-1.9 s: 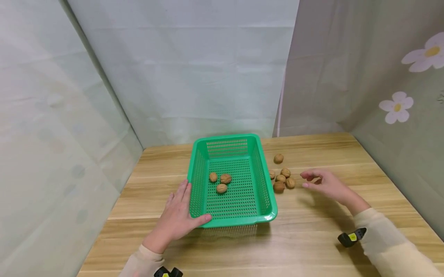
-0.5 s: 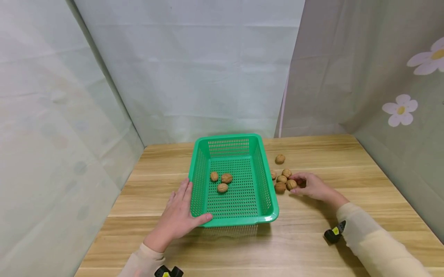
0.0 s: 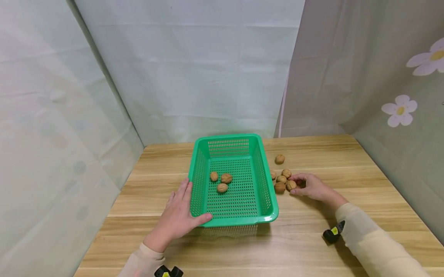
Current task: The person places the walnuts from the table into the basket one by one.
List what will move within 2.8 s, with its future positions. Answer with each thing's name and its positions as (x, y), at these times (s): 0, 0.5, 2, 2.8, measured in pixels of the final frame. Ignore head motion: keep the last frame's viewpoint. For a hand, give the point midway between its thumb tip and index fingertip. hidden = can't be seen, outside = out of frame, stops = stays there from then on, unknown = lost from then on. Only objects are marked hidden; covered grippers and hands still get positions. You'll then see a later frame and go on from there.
tan walnut: (291, 185) (291, 185) (278, 163) (239, 158)
right hand: (283, 186) (283, 185) (268, 163) (231, 156)

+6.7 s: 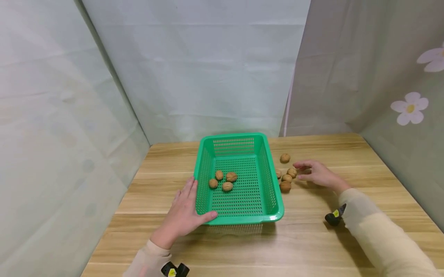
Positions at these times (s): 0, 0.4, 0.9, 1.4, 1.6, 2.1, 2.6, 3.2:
tan walnut: (291, 172) (291, 172) (292, 173) (293, 173) (294, 173) (296, 168) (288, 164) (267, 161)
right hand: (288, 171) (285, 172) (284, 173) (285, 174) (285, 174) (287, 169) (279, 166) (259, 163)

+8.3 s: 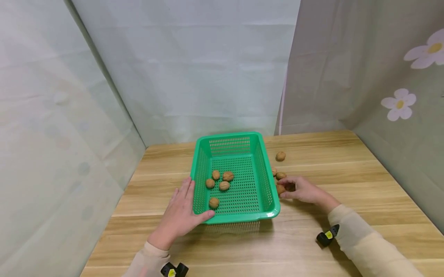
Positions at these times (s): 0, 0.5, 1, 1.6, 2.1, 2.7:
dark brown walnut: (280, 189) (281, 191) (288, 182) (289, 168) (275, 164) (251, 160)
right hand: (272, 190) (271, 193) (279, 184) (280, 169) (265, 165) (243, 162)

